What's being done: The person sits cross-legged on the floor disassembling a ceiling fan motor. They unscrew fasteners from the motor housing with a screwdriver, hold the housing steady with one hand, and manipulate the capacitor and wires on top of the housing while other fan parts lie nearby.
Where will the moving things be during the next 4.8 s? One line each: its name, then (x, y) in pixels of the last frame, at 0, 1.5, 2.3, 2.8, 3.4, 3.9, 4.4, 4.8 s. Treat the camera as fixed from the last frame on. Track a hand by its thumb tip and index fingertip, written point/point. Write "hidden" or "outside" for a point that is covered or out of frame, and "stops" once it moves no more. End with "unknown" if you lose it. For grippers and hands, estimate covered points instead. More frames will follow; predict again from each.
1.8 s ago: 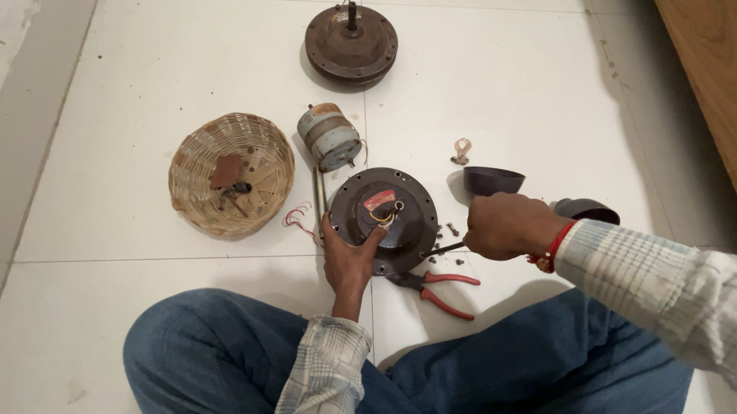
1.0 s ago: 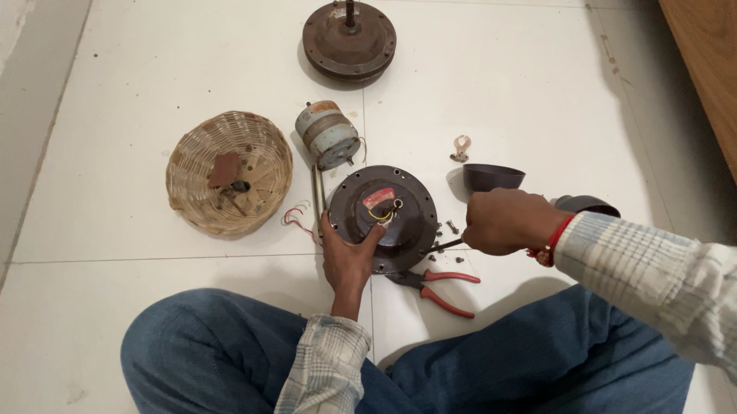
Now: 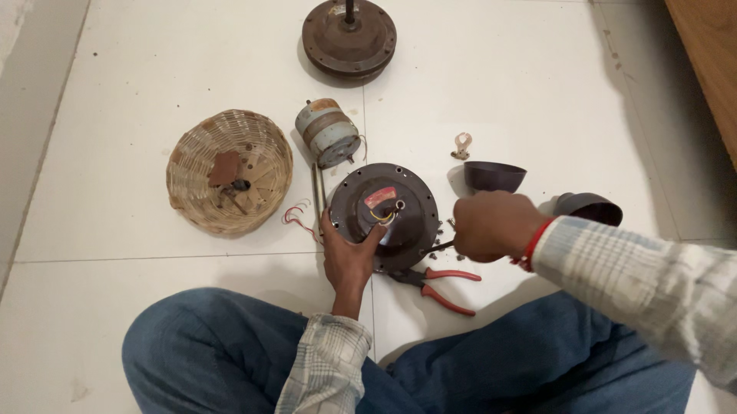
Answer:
dark metal screwdriver: (450, 244) (432, 250) (455, 214) (450, 224) (444, 237) (443, 217) (441, 233) (452, 249)
left hand: (384, 227)/(326, 209) (383, 228)/(326, 205) (410, 249)/(407, 233) (423, 252)/(425, 245) (425, 248)/(429, 237) (424, 245)/(423, 234) (423, 251)/(423, 241) (422, 255)/(429, 243)
right hand: (470, 237)/(478, 236) (459, 248)/(470, 254) (443, 237)/(464, 246) (430, 244)/(432, 218) (448, 221)/(460, 221) (452, 226)/(445, 193) (426, 228)/(438, 225) (466, 251)/(447, 229)

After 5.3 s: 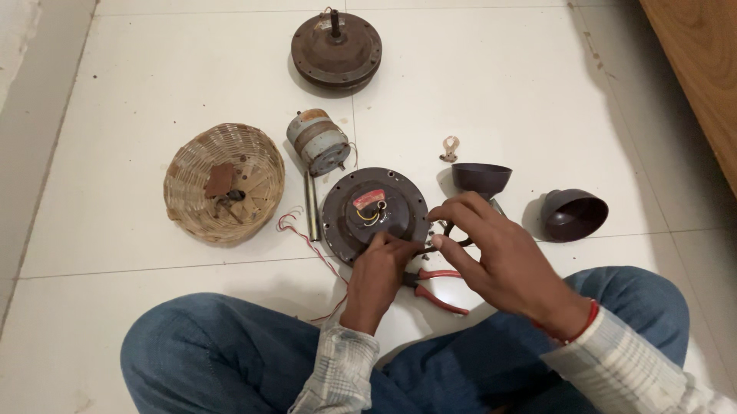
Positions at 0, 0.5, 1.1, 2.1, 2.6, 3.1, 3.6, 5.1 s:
dark metal screwdriver: (444, 243) (445, 242) (435, 237) (436, 234) (434, 238) (430, 245) (428, 245) (429, 251)
right hand: (439, 239)/(432, 215) (445, 211)/(463, 192) (449, 226)/(449, 224) (461, 246)/(448, 226) (456, 250)/(446, 231) (449, 258)/(440, 239) (453, 259)/(443, 241) (434, 243)/(439, 226)

